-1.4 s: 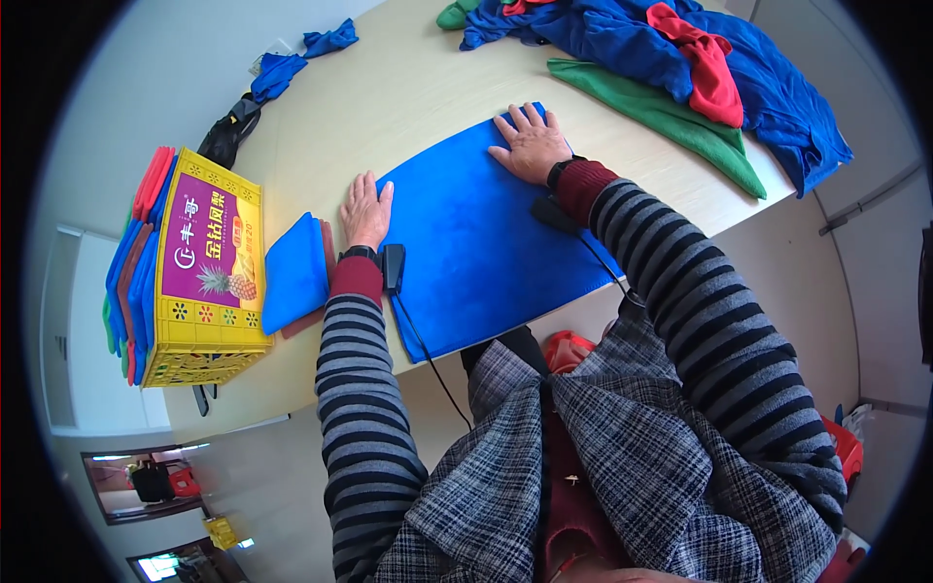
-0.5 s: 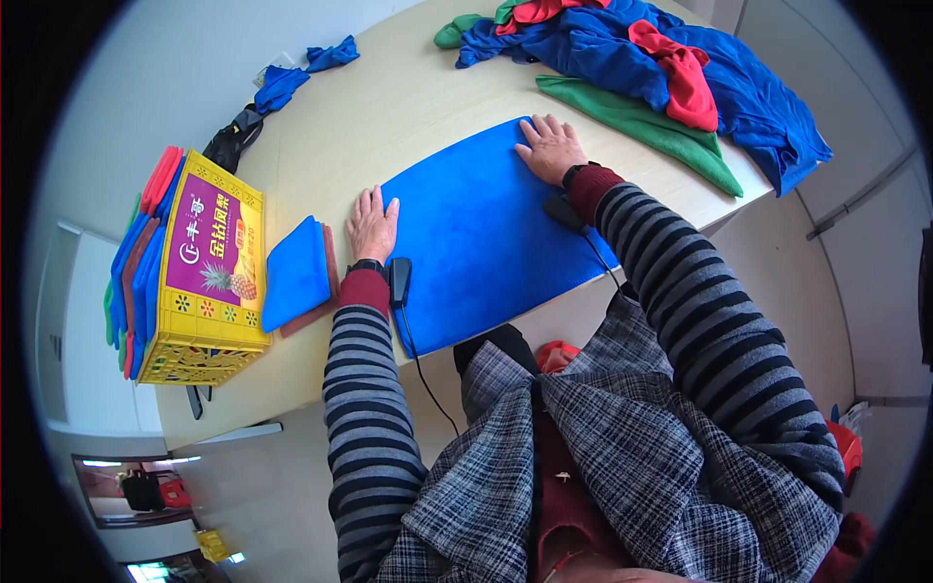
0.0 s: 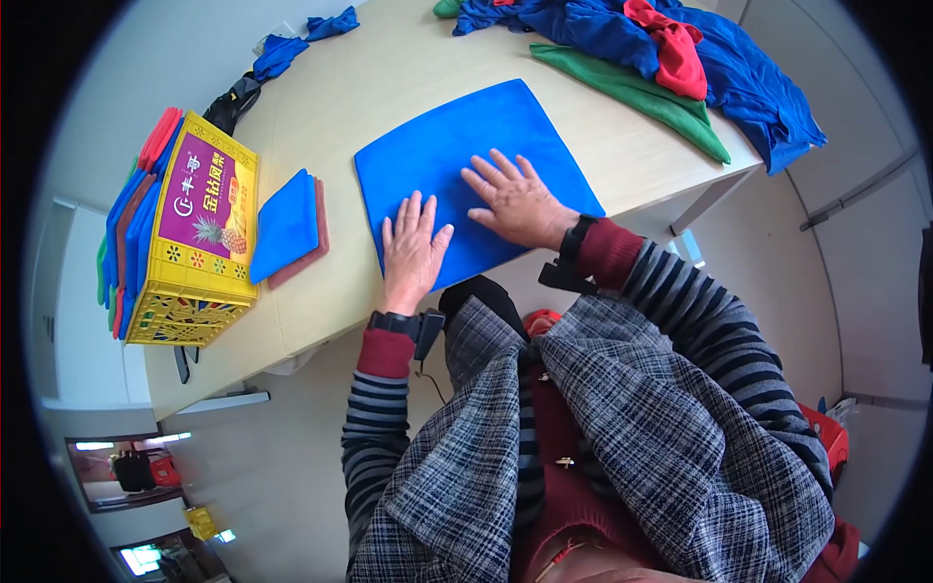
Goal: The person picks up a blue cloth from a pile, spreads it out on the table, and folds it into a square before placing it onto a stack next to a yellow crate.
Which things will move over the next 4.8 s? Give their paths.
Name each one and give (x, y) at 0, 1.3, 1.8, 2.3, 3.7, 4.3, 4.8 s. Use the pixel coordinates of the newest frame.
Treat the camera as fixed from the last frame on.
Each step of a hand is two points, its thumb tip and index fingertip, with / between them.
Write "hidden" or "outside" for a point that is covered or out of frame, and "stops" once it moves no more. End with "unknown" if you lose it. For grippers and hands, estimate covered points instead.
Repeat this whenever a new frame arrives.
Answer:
blue cloth: (469, 178) (462, 201) (461, 195) (470, 192) (430, 100) (460, 184) (464, 189)
left hand: (446, 229)/(424, 196) (365, 231)/(358, 233) (369, 211)/(367, 219) (375, 227)/(361, 218) (303, 141)/(298, 131) (373, 247)/(359, 235) (375, 253)/(359, 241)
right hand: (477, 210)/(473, 168) (541, 139)/(539, 129) (529, 128)/(535, 128) (561, 142)/(563, 138) (537, 20)/(525, 18) (564, 168)/(555, 169) (569, 165)/(563, 165)

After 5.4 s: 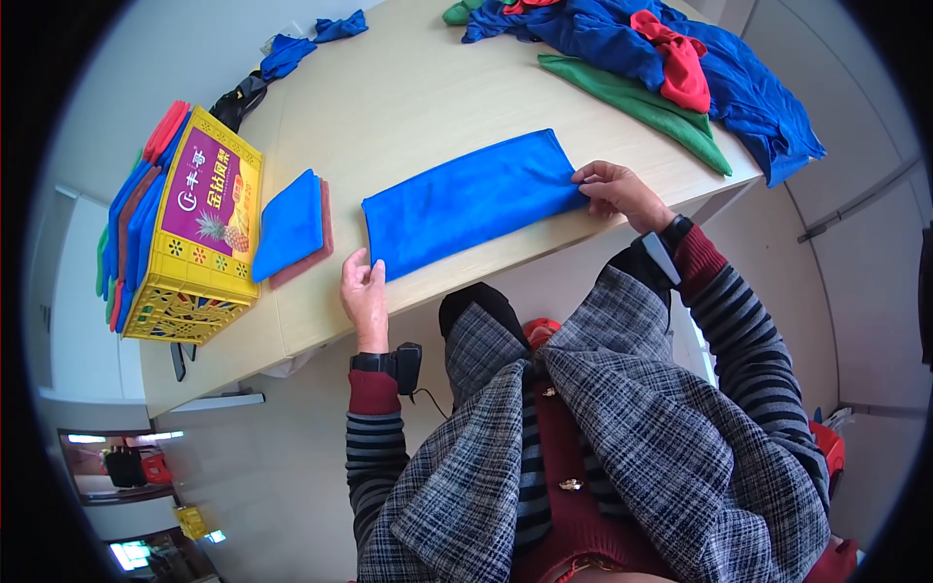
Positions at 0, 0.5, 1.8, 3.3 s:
left hand: (381, 264)/(365, 249) (383, 267)/(366, 253) (429, 254)/(415, 223) (435, 221)/(417, 193)
right hand: (582, 186)/(575, 183) (582, 194)/(574, 191) (531, 258)/(520, 222) (480, 210)/(473, 171)

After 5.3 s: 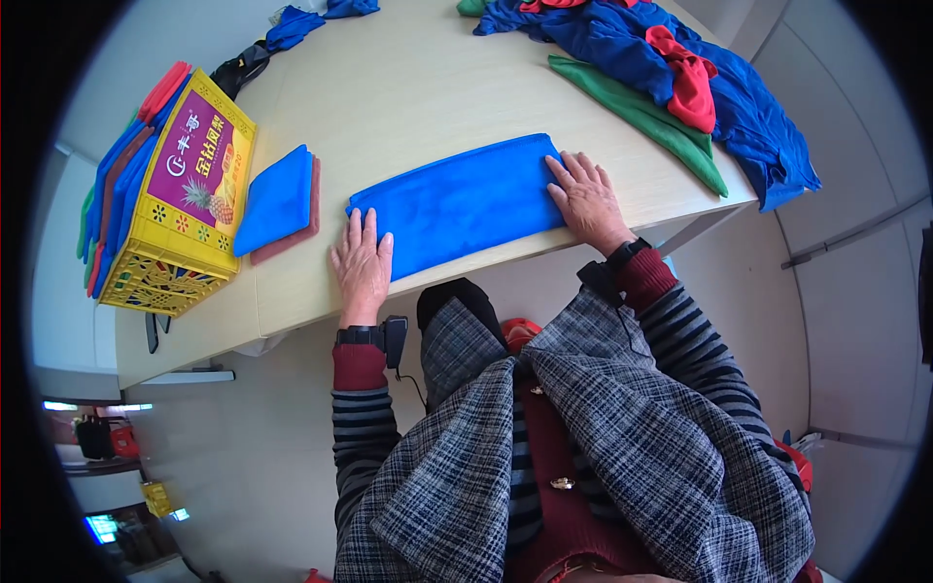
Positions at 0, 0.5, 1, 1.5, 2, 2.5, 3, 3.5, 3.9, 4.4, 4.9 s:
blue cloth: (464, 206) (464, 206) (464, 206) (464, 206) (460, 205) (433, 203) (475, 190) (476, 194) stops
left hand: (389, 237)/(369, 212) (444, 208)/(426, 177) (417, 205)/(397, 178) (381, 227)/(354, 226) (370, 219)/(375, 216) (346, 174)/(356, 173) (487, 156)/(475, 164) (508, 161)/(490, 179) (444, 206)/(436, 181) (461, 222)/(448, 182) (451, 236)/(431, 196)
right hand: (552, 188)/(553, 156) (475, 203)/(473, 165) (498, 182)/(501, 147) (531, 184)/(542, 146) (454, 261)/(462, 193) (420, 270)/(428, 206) (449, 296)/(443, 250) (454, 296)/(439, 256) (461, 285)/(447, 251) (445, 228)/(444, 202) (452, 197)/(459, 160)

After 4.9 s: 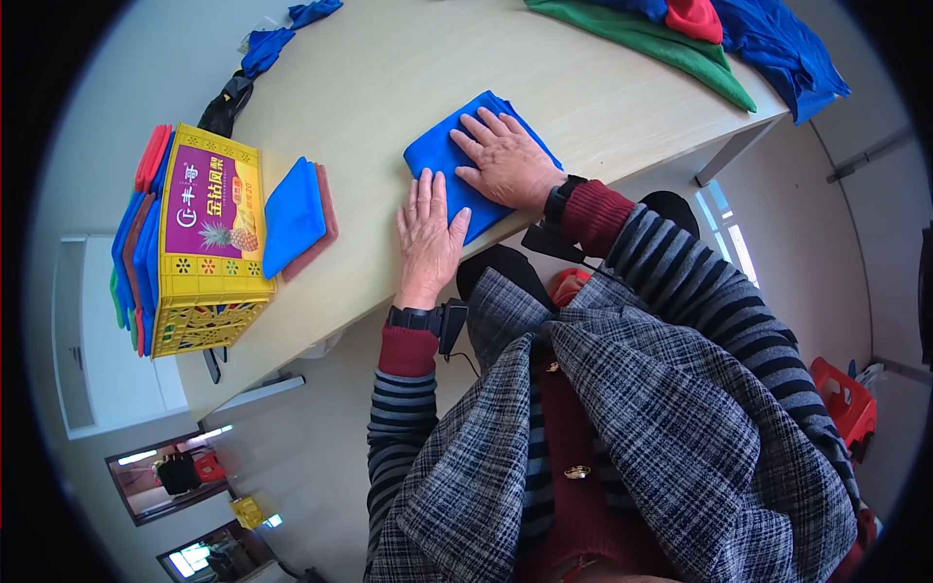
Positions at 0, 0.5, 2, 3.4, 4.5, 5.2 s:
blue cloth: (478, 165) (478, 165) (478, 165) (478, 165) (494, 167) (500, 164)
left hand: (466, 210)/(436, 174) (443, 165)/(418, 142) (467, 225)/(460, 190) (475, 207)/(443, 171) (547, 233)/(516, 188) (508, 156)/(482, 123)

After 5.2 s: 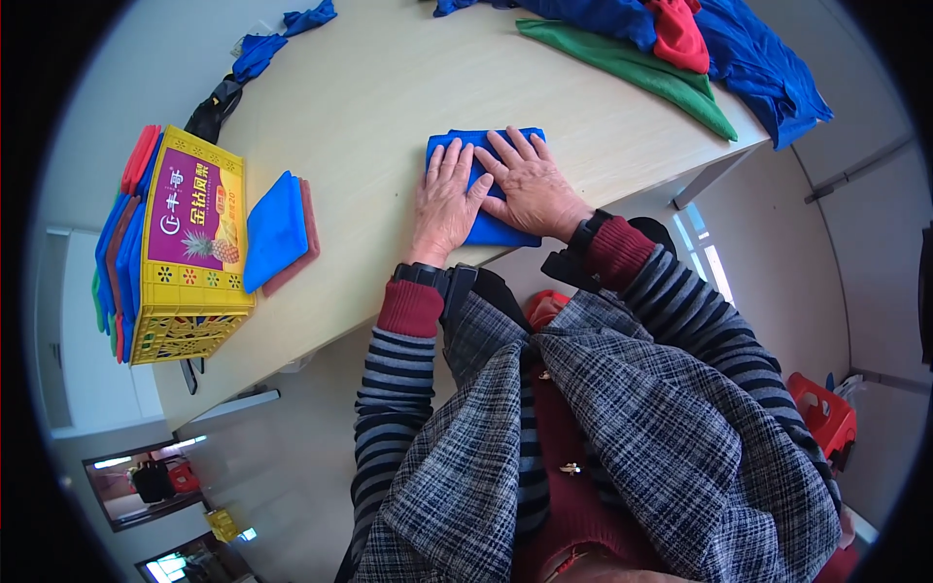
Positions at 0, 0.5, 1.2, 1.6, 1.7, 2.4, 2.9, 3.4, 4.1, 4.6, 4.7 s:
left hand: (490, 181)/(466, 146) (474, 206)/(438, 177) (489, 185)/(467, 151) (486, 174)/(460, 145) (485, 177)/(455, 150) (502, 189)/(465, 160) unknown

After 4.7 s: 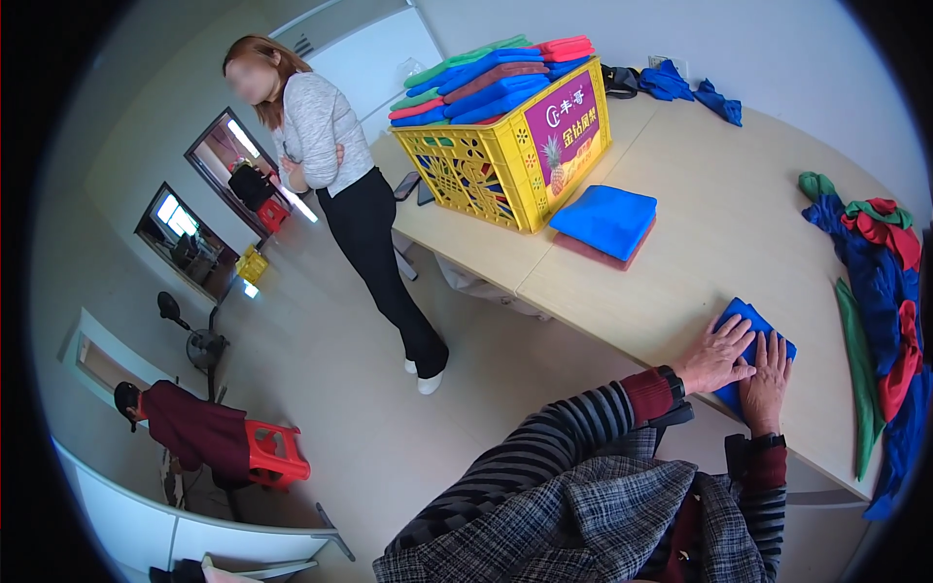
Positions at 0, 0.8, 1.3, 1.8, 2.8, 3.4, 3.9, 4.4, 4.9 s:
left hand: (751, 373)/(749, 331) (752, 377)/(751, 336) (744, 369)/(750, 329) (706, 393)/(732, 366) (714, 359)/(718, 320) (700, 341)/(698, 307) (726, 368)/(729, 326) unknown
right hand: (745, 360)/(765, 334) (747, 364)/(767, 338) (742, 352)/(764, 328) (738, 355)/(764, 334) (720, 340)/(736, 317) (736, 337)/(755, 314) (740, 345)/(760, 322) (762, 347)/(781, 326) (711, 342)/(728, 315)

